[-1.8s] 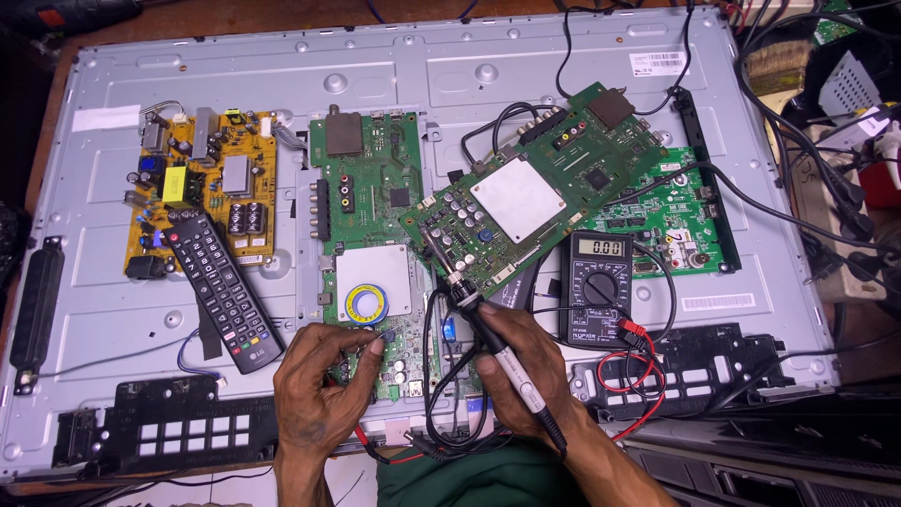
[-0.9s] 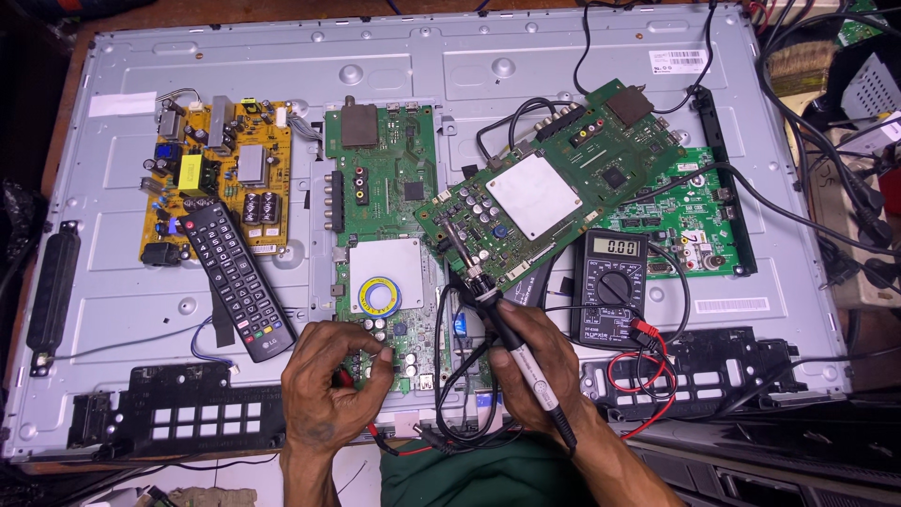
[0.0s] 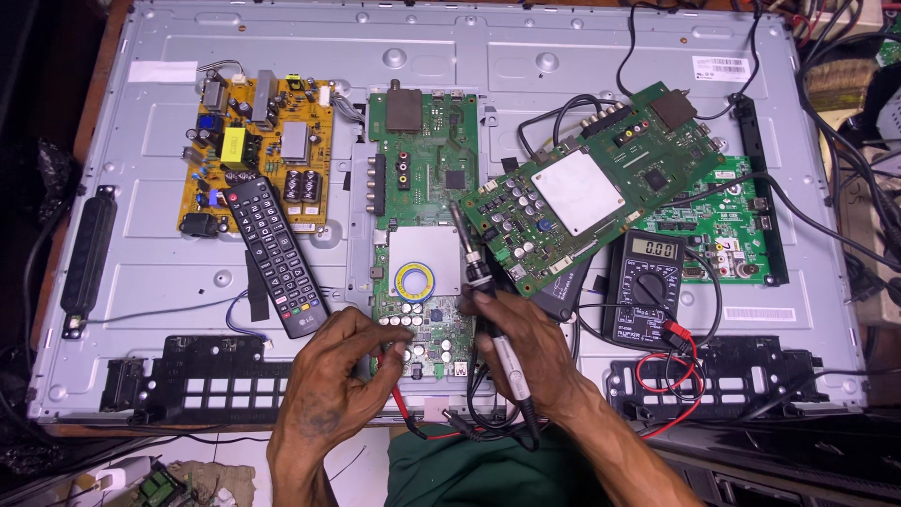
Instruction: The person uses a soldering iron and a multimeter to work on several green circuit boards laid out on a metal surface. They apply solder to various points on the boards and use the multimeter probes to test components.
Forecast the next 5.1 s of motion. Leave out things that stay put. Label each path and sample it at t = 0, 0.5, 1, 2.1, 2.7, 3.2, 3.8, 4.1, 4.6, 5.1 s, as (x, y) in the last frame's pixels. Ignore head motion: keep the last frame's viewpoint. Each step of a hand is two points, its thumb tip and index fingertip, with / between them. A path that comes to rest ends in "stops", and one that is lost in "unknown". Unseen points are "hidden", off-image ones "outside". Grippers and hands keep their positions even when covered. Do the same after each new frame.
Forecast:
black and white soldering iron: (496, 331) (517, 332) (525, 337) (502, 337) (486, 345) (515, 340) (528, 350) (546, 354) (556, 395) (598, 382)
left hand: (399, 345)/(411, 336) (409, 351)/(418, 340) (406, 342)/(408, 340) (385, 340)/(403, 333) (400, 344)/(404, 320) (434, 390)/(420, 352) (415, 353)/(407, 324) (409, 329)/(408, 293) (450, 308)/(442, 292) (506, 241)/(466, 202)
right hand: (485, 339)/(484, 301) (503, 341)/(507, 296) (507, 347)/(515, 307) (491, 353)/(493, 307) (479, 357)/(477, 320) (502, 357)/(505, 313) (517, 367)/(509, 321) (534, 370)/(536, 319) (547, 416)/(533, 363) (586, 397)/(603, 357)

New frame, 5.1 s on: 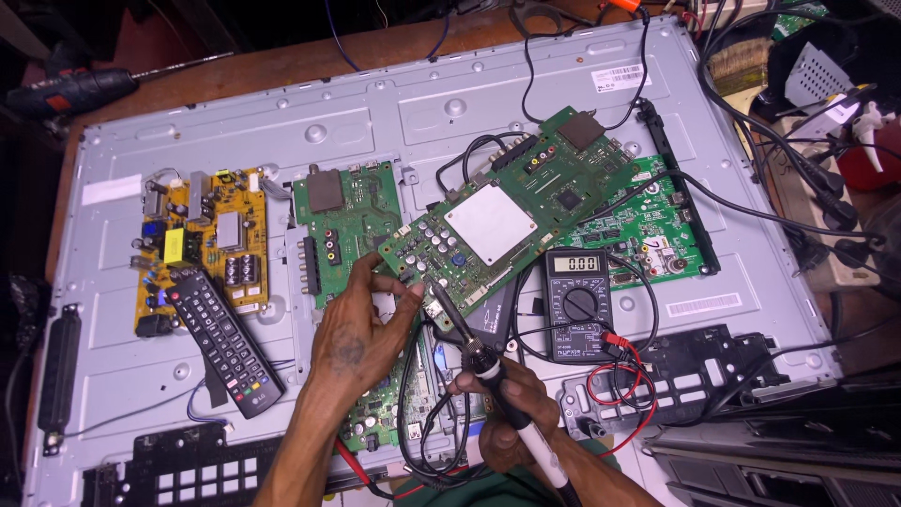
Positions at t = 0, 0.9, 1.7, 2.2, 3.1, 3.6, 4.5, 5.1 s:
black and white soldering iron: (514, 413) (538, 410) (503, 403) (483, 402) (467, 396) (461, 399) (453, 399) (446, 400)
left hand: (419, 288)/(385, 256) (438, 352)/(391, 322) (355, 395)/(347, 351) (339, 400)/(337, 364) (347, 396)/(350, 375) (349, 396)/(350, 375) (350, 395)/(352, 375) (358, 418)/(345, 382)
right hand: (507, 430)/(513, 387) (516, 416)/(548, 387) (491, 414)/(506, 376) (472, 413)/(475, 373) (453, 410)/(454, 372) (447, 410)/(447, 376) (440, 411)/(437, 379) (436, 416)/(429, 381)

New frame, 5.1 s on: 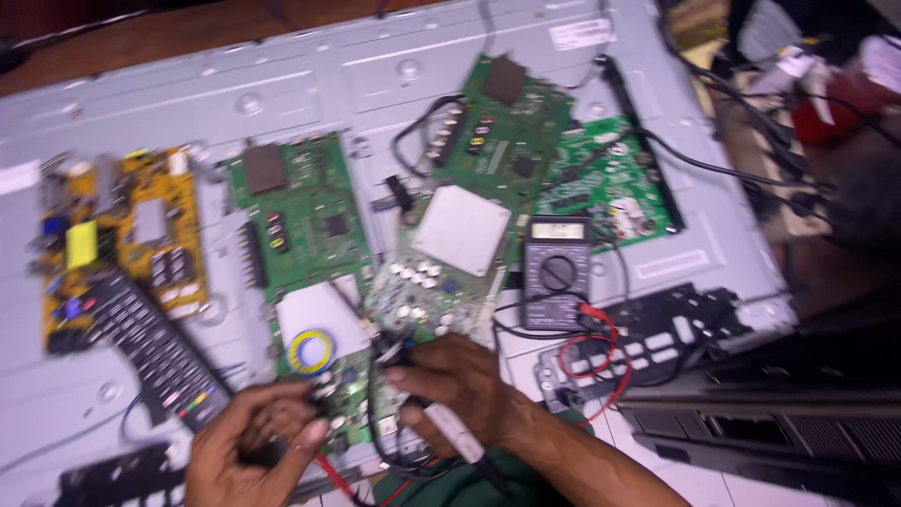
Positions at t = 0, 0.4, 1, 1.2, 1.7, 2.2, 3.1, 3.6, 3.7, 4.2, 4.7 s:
black and white soldering iron: (420, 394) (500, 369) (527, 353) (538, 353) (543, 368) (423, 400) (443, 370) (421, 385) (417, 392) (417, 390) (412, 387)
left hand: (324, 423)/(305, 386) (429, 374)/(427, 363) (491, 380)/(492, 351) (495, 379)/(502, 353) (467, 378)/(485, 357) (363, 403)/(379, 389) (287, 400)/(298, 391) (293, 401)/(291, 384) (295, 397)/(285, 397) (304, 403)/(297, 400) (309, 406)/(303, 404)
right hand: (410, 413)/(398, 377) (486, 388)/(474, 346) (512, 362)/(513, 322) (518, 361)/(527, 325) (522, 378)/(522, 347) (407, 413)/(400, 379) (422, 386)/(422, 344) (402, 398)/(402, 352) (399, 400)/(395, 364) (400, 392)/(392, 356) (397, 397)/(387, 360)

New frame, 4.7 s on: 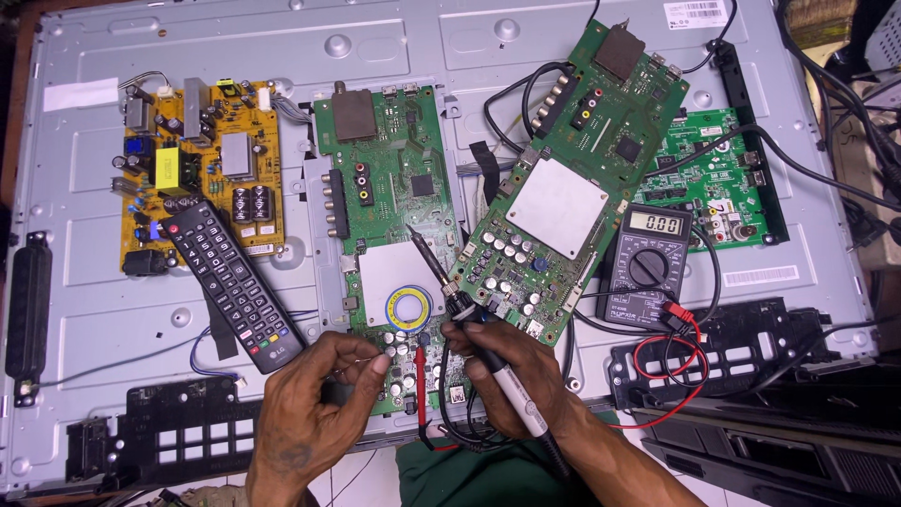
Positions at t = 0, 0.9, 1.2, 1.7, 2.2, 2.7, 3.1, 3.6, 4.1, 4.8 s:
black and white soldering iron: (493, 361) (518, 365) (643, 334) (750, 371) (689, 374) (589, 369) (604, 356) (612, 357) (622, 361) (632, 355)
blue and yellow solder spool: (408, 307) (408, 307) (408, 307) (408, 307) (408, 307) (408, 307) (403, 307) (386, 288) (389, 290) (391, 293)
left hand: (381, 363)/(374, 360) (423, 363)/(413, 355) (508, 341)/(493, 346) (598, 339)/(593, 334) (439, 349)/(431, 350) (379, 369)/(363, 371) (419, 333)/(396, 291) (405, 311)/(367, 278) (402, 317)/(369, 264) (406, 314)/(372, 256)
right hand: (476, 368)/(471, 329) (499, 378)/(499, 330) (637, 351)/(623, 302) (754, 382)/(724, 337) (689, 387)/(657, 342) (586, 378)/(559, 345) (600, 366)/(578, 331) (612, 370)/(583, 330) (621, 374)/(591, 333) (636, 370)/(602, 328)

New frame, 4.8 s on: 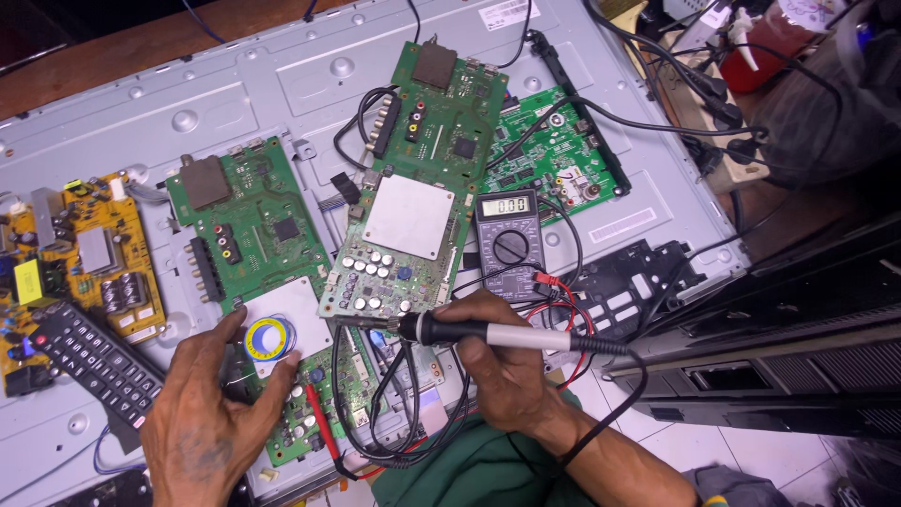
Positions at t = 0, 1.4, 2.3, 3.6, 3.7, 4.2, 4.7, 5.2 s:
black and white soldering iron: (472, 332) (501, 317) (490, 294) (474, 272) (472, 275) (450, 274) (342, 330) (357, 332)
blue and yellow solder spool: (268, 339) (257, 347) (259, 343) (222, 358) (220, 362) (220, 359) (225, 370) (231, 373)
left hand: (289, 355)/(241, 310) (285, 350)/(235, 337) (275, 363)/(244, 320) (238, 368)/(204, 334) (234, 370)/(203, 339) (237, 370)/(202, 339) (244, 382)/(205, 351) (248, 386)/(220, 350)
right hand: (471, 346)/(446, 316) (507, 326)/(474, 306) (499, 294)/(462, 280) (499, 254)/(459, 263) (496, 262)/(460, 265) (475, 267)/(439, 270) (334, 331)/(328, 320) (344, 332)/(343, 323)

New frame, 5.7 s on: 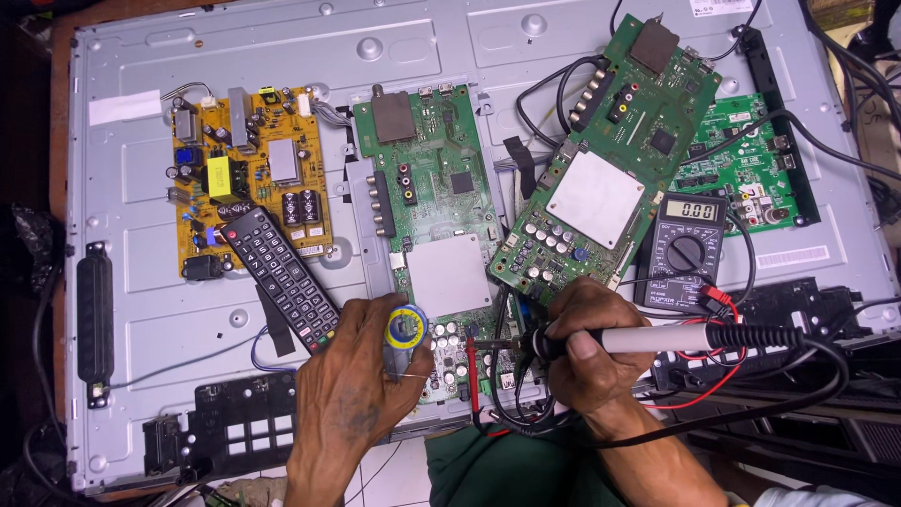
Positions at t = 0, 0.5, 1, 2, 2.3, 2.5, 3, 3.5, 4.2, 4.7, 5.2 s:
black and white soldering iron: (586, 339) (581, 334) (578, 334) (596, 333) (588, 333) (582, 334) (675, 289) (782, 280) (789, 293) (832, 297) (795, 306)
blue and yellow solder spool: (405, 328) (404, 336) (411, 369) (389, 362) (390, 361) (390, 361) (404, 351) (412, 348) (438, 343) (439, 346) (428, 353)
left hand: (421, 348)/(404, 307) (421, 353)/(402, 316) (442, 356)/(429, 338) (404, 343)/(408, 329) (405, 345)/(406, 332) (417, 355)/(406, 323) (437, 341)/(423, 315) (443, 336)/(430, 315) (473, 337)/(459, 311) (474, 341)/(460, 313) (465, 344)/(445, 324)
right hand: (579, 334)/(560, 331) (574, 331)/(556, 328) (574, 330)/(555, 325) (594, 332)/(570, 323) (584, 332)/(563, 321) (576, 331)/(557, 321) (706, 277)/(664, 284) (824, 259)/(773, 269) (827, 269)/(775, 283) (881, 271)/(820, 284) (841, 279)/(784, 294)

